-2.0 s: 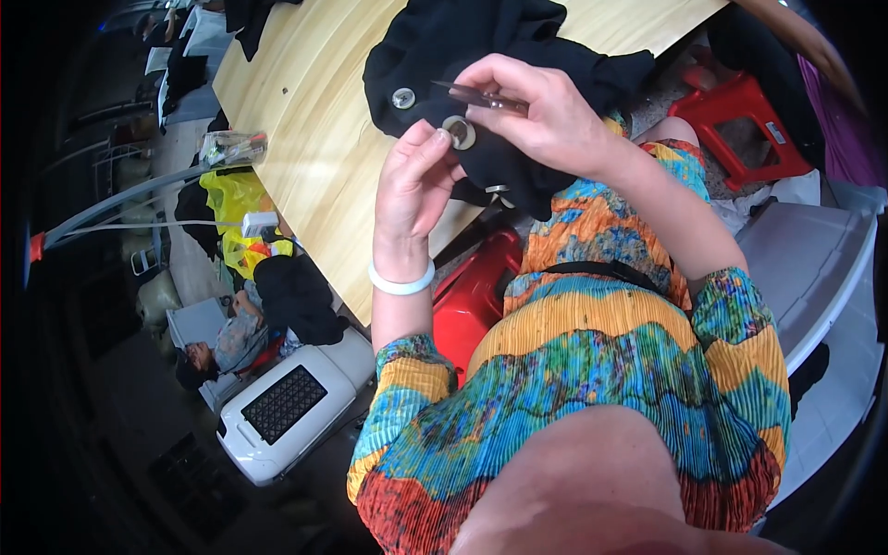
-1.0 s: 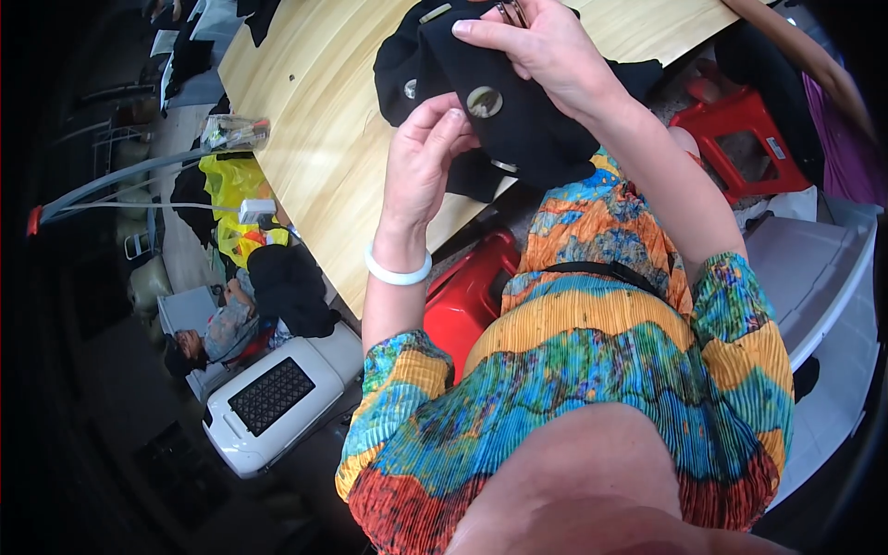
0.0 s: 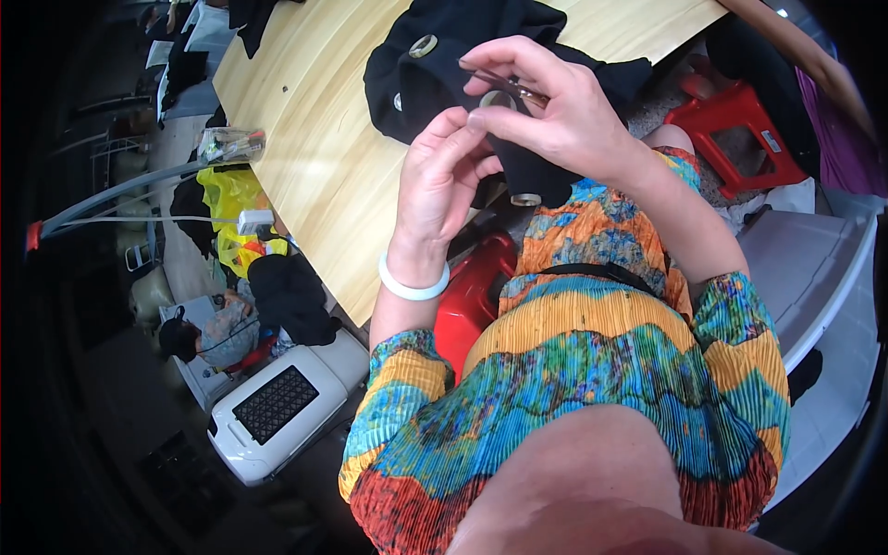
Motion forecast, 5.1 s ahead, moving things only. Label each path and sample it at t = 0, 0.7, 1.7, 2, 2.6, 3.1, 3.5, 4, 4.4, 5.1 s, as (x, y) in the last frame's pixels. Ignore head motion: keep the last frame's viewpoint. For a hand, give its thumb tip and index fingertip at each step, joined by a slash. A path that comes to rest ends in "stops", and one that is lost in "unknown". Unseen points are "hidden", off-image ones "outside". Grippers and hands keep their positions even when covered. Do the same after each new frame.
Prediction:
black buttoned cardigan: (479, 69) (487, 89) (485, 72) (486, 47) (478, 50) (465, 73) (473, 72) (478, 103) (489, 122) (496, 67)
metal thread snips: (511, 87) (560, 65) (509, 101) (525, 47) (500, 78) (537, 66) (480, 100) (538, 41) (491, 96) (577, 80)
left hand: (468, 124)/(479, 113) (440, 120)/(442, 116) (451, 115)/(457, 115) (448, 93)/(453, 93) (463, 95)/(471, 92) (408, 92)/(442, 63) (437, 108)/(460, 92) (434, 137)/(439, 100) (435, 128)/(447, 97) (456, 87)/(480, 77)
right hand: (486, 110)/(481, 65) (540, 72)/(528, 40) (512, 116)/(516, 98) (524, 66)/(527, 55) (486, 100)/(484, 70) (497, 100)/(489, 38) (477, 108)/(457, 81) (504, 54)/(503, 40) (483, 103)/(471, 77) (549, 93)/(547, 56)

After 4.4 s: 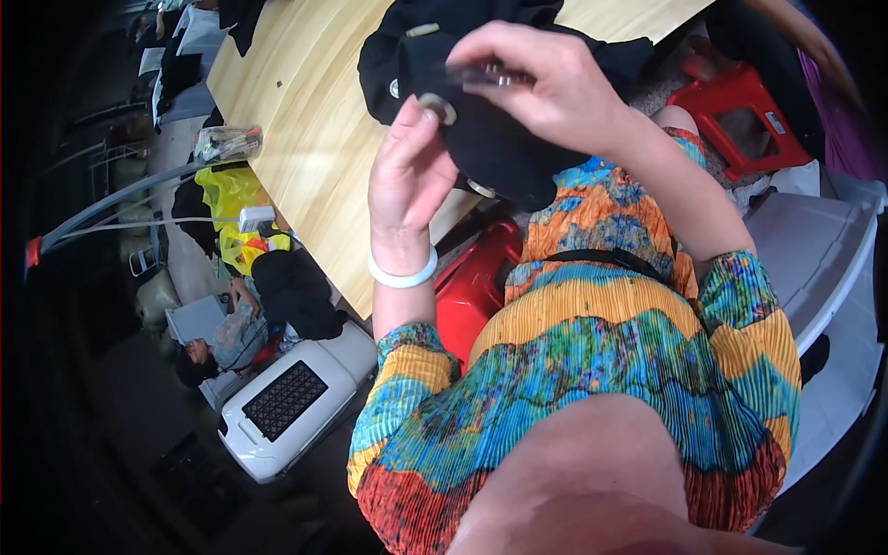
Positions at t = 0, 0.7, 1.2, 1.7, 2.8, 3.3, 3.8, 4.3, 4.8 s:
black buttoned cardigan: (486, 104) (489, 47) (486, 41) (501, 50) (510, 47) (508, 48) (503, 52) (493, 58) (490, 40)
metal thread snips: (486, 76) (576, 58) (549, 87) (602, 38) (553, 104) (551, 107) (591, 81) (602, 88) (567, 90)
left hand: (430, 112)/(441, 80) (449, 69)/(474, 59) (479, 96)/(489, 97) (475, 114)/(482, 80) (480, 115)/(480, 79) (482, 121)/(482, 85) (472, 117)/(480, 83) (475, 90)/(488, 87) (507, 96)/(516, 90)
right hand: (477, 84)/(463, 58) (547, 72)/(543, 34) (532, 97)/(516, 58) (595, 62)/(600, 16) (563, 121)/(559, 102) (550, 120)/(553, 106) (558, 99)/(557, 45) (566, 88)/(560, 56) (539, 107)/(536, 59)

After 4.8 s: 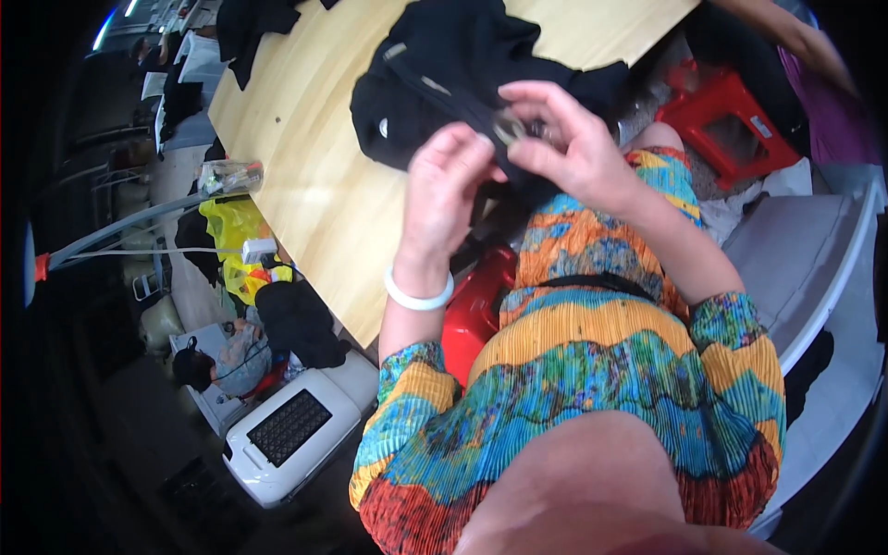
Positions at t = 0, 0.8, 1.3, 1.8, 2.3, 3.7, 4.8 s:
black buttoned cardigan: (465, 86) (436, 94) (644, 109) (572, 113) (477, 90) outside outside
metal thread snips: (538, 129) hidden hidden hidden (711, 193) (694, 147) hidden
left hand: (483, 139)/(492, 133) (405, 105)/(405, 105) (476, 57)/(478, 67) (321, 67)/(335, 59) (184, 81)/(186, 63) outside (811, 343)/(818, 339)
right hand: (512, 148)/(509, 100) (860, 189)/(828, 89) unknown

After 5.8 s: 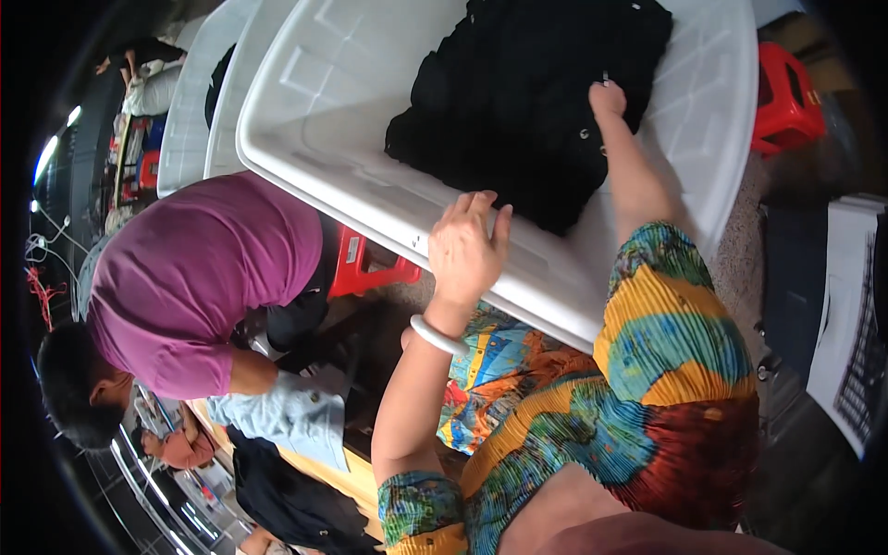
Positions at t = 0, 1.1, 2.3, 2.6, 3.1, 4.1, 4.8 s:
metal thread snips: (605, 80) hidden (642, 121) (513, 423) hidden hidden hidden
black buttoned cardigan: (534, 104) (529, 249) (419, 412) (390, 399) (281, 405) (330, 453) (418, 529)
left hand: (505, 210)/(491, 198) (468, 243)/(461, 214) outside/(298, 538) outside outside/(322, 546) outside outside
right hand: (598, 84)/(599, 86) (488, 175)/(469, 179) (574, 154)/(555, 117) (445, 407)/(385, 339) unknown

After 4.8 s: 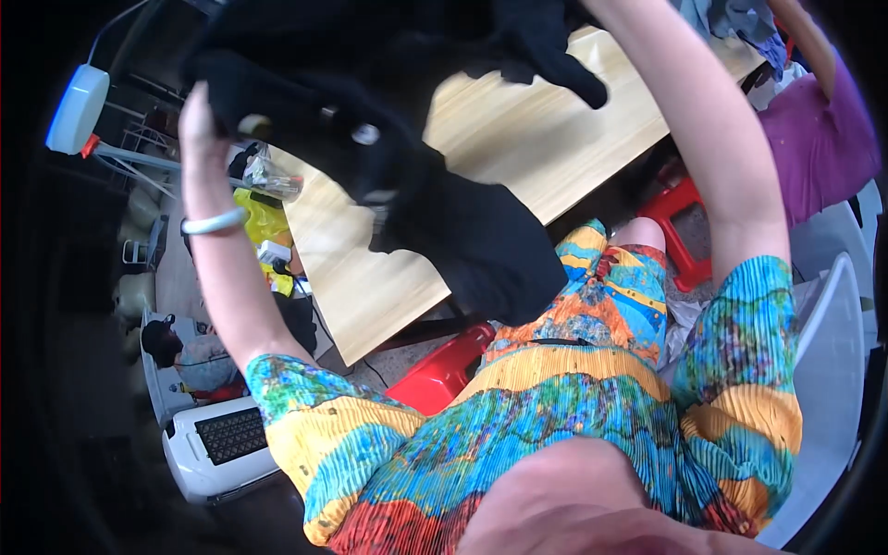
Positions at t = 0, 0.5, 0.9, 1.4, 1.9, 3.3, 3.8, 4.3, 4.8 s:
metal thread snips: hidden (598, 57) (542, 147) (518, 134) (581, 207) (508, 178) (507, 203) (506, 228) (495, 214)
black buttoned cardigan: (402, 118) (483, 178) (471, 196) (469, 193) (496, 211) (488, 198) (492, 200) (493, 193) (511, 176)
left hand: (223, 70)/(238, 65) (363, 134)/(358, 127) (385, 153)/(386, 175) (331, 89)/(333, 93) (484, 145)/(480, 153) (469, 226)/(467, 199) (463, 224)/(449, 190) (464, 229)/(445, 195) (472, 220)/(456, 187)
right hand: outside/(579, 1) (581, 69)/(584, 69) (537, 151)/(534, 128) (525, 135)/(522, 125) (561, 230)/(549, 216) (493, 200)/(494, 212) (521, 203)/(522, 192) (508, 238)/(509, 225) (503, 225)/(508, 214)

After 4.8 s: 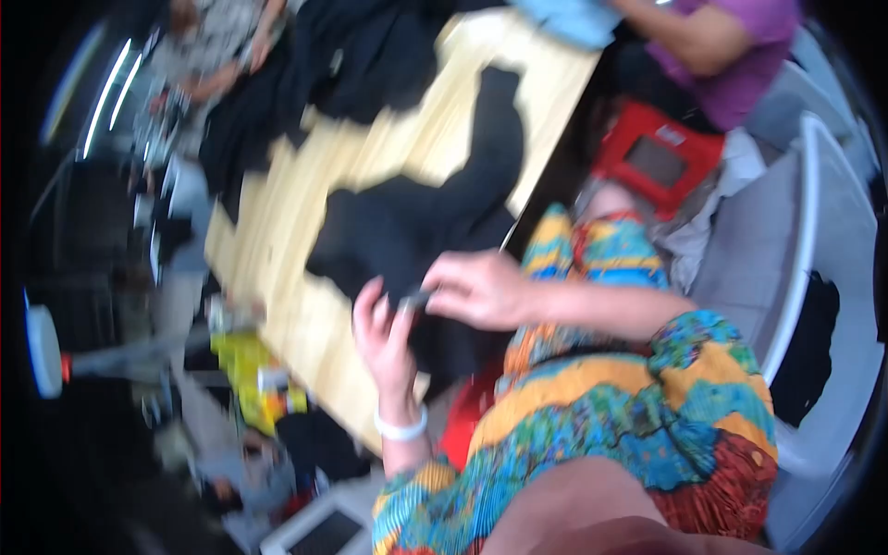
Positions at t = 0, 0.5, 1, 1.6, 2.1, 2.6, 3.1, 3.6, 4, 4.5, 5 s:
metal thread snips: (423, 296) (429, 269) (436, 242) (429, 251) (437, 266) (414, 259) (408, 260) (406, 272) (400, 275) (411, 236) (428, 262)
black buttoned cardigan: (423, 243) (430, 279) (412, 288) stops
left hand: (407, 307)/(378, 282) (364, 253)/(358, 229) (385, 259)/(381, 256) (401, 285)/(385, 269) (380, 277)/(373, 275) (376, 281)/(377, 278) (384, 284)/(376, 274) (372, 282)/(370, 285) (367, 278)/(368, 281) (320, 293)/(322, 289) (401, 297)/(401, 288)
right hand: (436, 303)/(435, 288) (430, 243)/(430, 228) (430, 266)/(416, 231) (416, 268)/(407, 249) (424, 277)/(417, 263) (410, 272)/(409, 249) (407, 274)/(405, 253) (413, 278)/(402, 257) (413, 281)/(402, 261) (417, 246)/(411, 236) (421, 279)/(409, 252)

